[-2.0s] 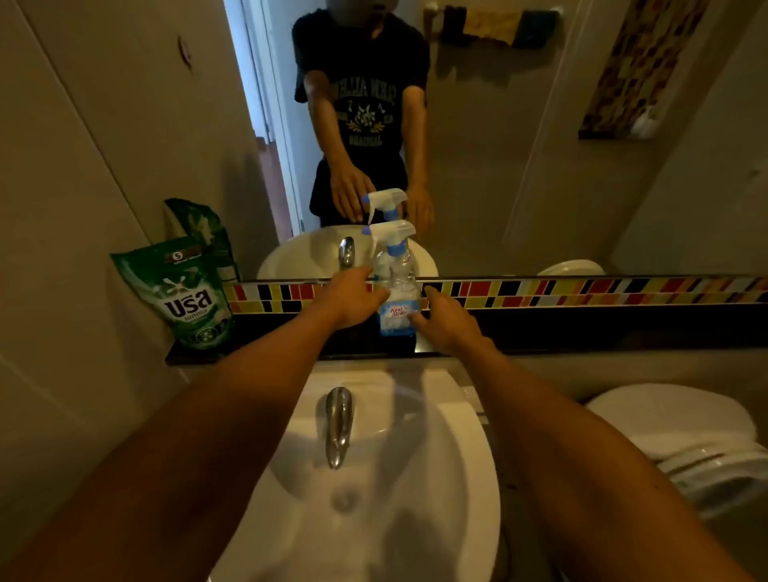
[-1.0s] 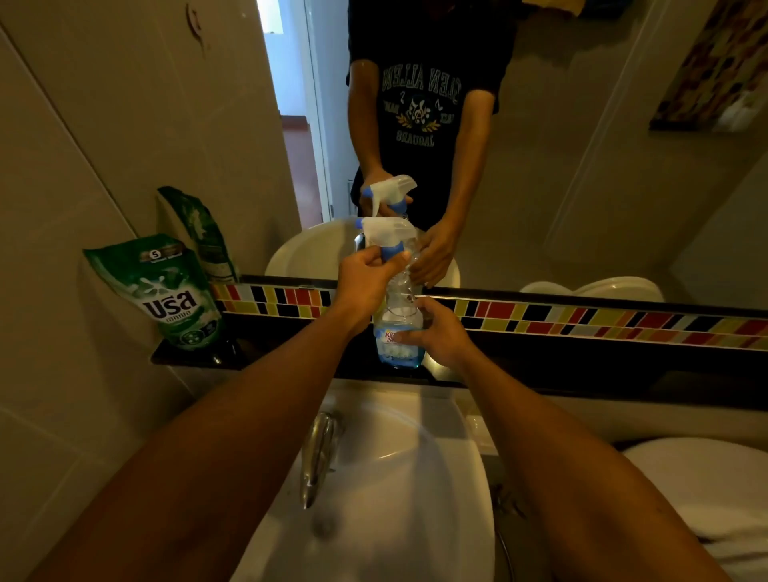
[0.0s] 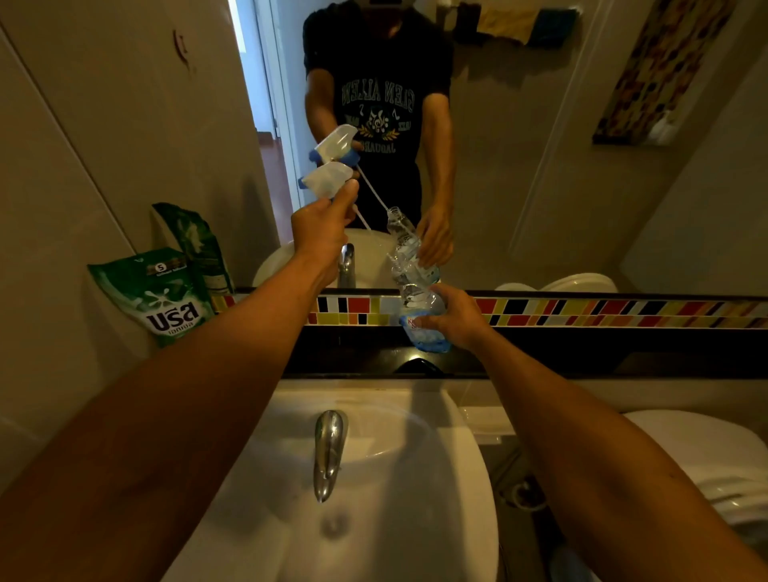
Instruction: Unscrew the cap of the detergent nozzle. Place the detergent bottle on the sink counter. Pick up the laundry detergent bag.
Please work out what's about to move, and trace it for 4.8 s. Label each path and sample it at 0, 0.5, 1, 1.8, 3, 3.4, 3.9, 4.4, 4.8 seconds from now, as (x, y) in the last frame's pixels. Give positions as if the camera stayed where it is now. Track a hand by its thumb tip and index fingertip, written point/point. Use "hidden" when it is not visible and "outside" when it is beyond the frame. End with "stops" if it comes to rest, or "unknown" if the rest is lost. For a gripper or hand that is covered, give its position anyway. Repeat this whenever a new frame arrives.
clear spray bottle with blue label: (420, 308) (435, 300) (442, 295) (433, 294) (389, 315) (391, 321) (385, 310) (392, 319) (392, 319)
white and blue spray nozzle with tube: (329, 181) (256, 176) (253, 239) (298, 333) (307, 335) stops
left hand: (353, 184)/(350, 195) (273, 171)/(303, 194) (272, 228)/(291, 244) (314, 320)/(310, 339) (293, 357)/(280, 337) (291, 364)/(281, 345) (280, 345)/(266, 320) (156, 315)/(146, 305) (126, 314)/(125, 314)
right hand: (415, 322)/(423, 291) (429, 313)/(439, 284) (435, 306)/(445, 283) (430, 305)/(438, 282) (384, 329)/(393, 299) (388, 333)/(393, 305) (367, 323)/(375, 316) (248, 306)/(257, 282) (213, 293)/(208, 282)

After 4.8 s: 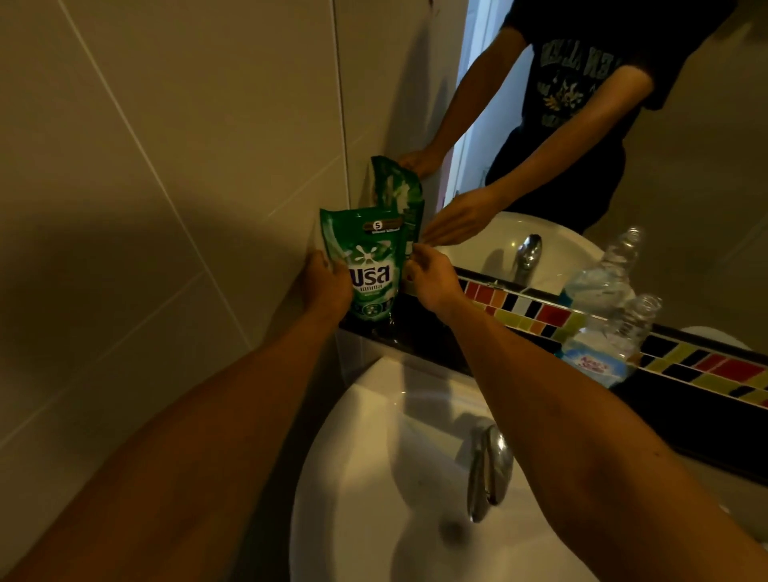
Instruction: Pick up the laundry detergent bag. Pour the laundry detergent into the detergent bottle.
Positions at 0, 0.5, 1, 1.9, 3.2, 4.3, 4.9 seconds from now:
green laundry detergent bag: (366, 265) (382, 266) (487, 269) (573, 307) (556, 306) stops
left hand: (338, 264)/(334, 263) (344, 261)/(346, 259) (452, 233)/(463, 235) (555, 255)/(558, 256) (562, 249)/(561, 252) (572, 247)/(571, 253) (575, 245)/(572, 252)
right hand: (413, 263)/(408, 249) (420, 264)/(416, 265) (540, 281)/(531, 284) (596, 349)/(586, 350) (566, 359)/(547, 348) (566, 358)/(547, 343) (559, 353)/(545, 347)

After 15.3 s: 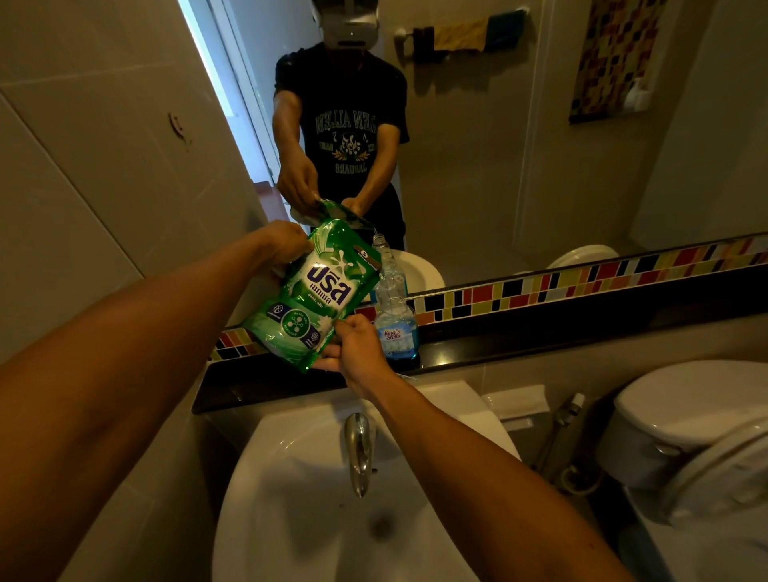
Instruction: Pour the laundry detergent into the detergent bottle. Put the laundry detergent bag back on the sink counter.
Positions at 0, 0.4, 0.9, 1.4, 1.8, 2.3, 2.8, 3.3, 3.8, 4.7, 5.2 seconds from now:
green laundry detergent bag: (319, 292) (319, 292) (321, 293) (322, 292) (323, 291) (323, 292) (323, 292) (336, 302) (311, 304) (203, 334) (187, 332)
left hand: (310, 245)/(308, 258) (310, 246)/(308, 257) (312, 246)/(311, 257) (314, 246)/(311, 257) (315, 244)/(311, 256) (316, 245)/(310, 256) (315, 245)/(311, 257) (316, 264)/(317, 271) (284, 290)/(292, 290) (193, 335)/(196, 334) (179, 336)/(179, 330)
right hand: (333, 321)/(329, 321) (334, 321)/(330, 321) (335, 321)/(331, 322) (335, 322)/(332, 323) (335, 320)/(332, 322) (336, 321)/(332, 322) (336, 322)/(333, 323) (354, 329)/(353, 333) (359, 319)/(352, 322) (274, 347)/(268, 348) (257, 343)/(251, 345)

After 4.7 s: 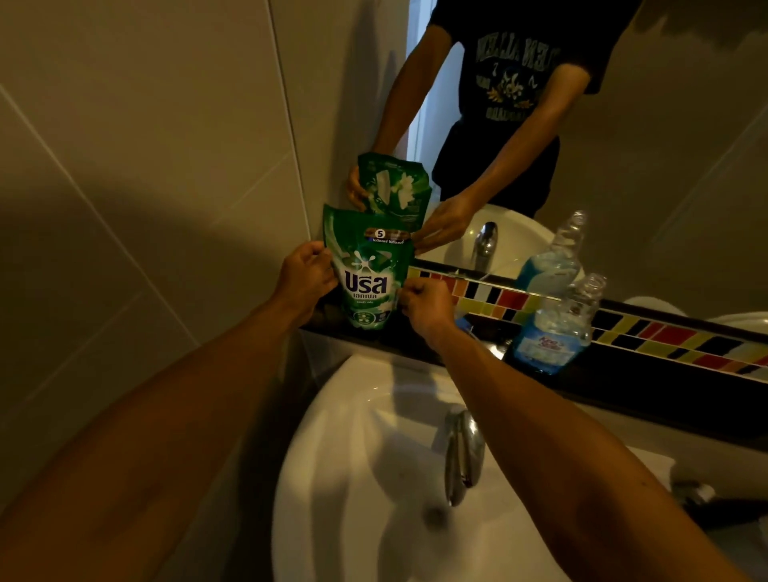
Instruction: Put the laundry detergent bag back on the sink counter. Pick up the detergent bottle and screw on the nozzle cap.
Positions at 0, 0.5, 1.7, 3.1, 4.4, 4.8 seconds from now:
clear spray bottle with blue label: (560, 329) (560, 329) (558, 328) (556, 327) (609, 326) (613, 337)
white and blue spray nozzle with tube: (466, 324) (466, 324) (456, 317) (445, 321) (512, 63) (518, 63)
green laundry detergent bag: (366, 270) (342, 256) (397, 297) stops
left hand: (332, 253)/(337, 254) (314, 247)/(317, 240) (478, 326)/(470, 326) (478, 321)/(453, 314) (538, 58)/(520, 48) (547, 56)/(525, 48)
right hand: (404, 297)/(396, 296) (385, 284)/(377, 283) (565, 331)/(608, 311) (560, 317)/(570, 297) (600, 321)/(612, 295) (600, 327)/(614, 301)

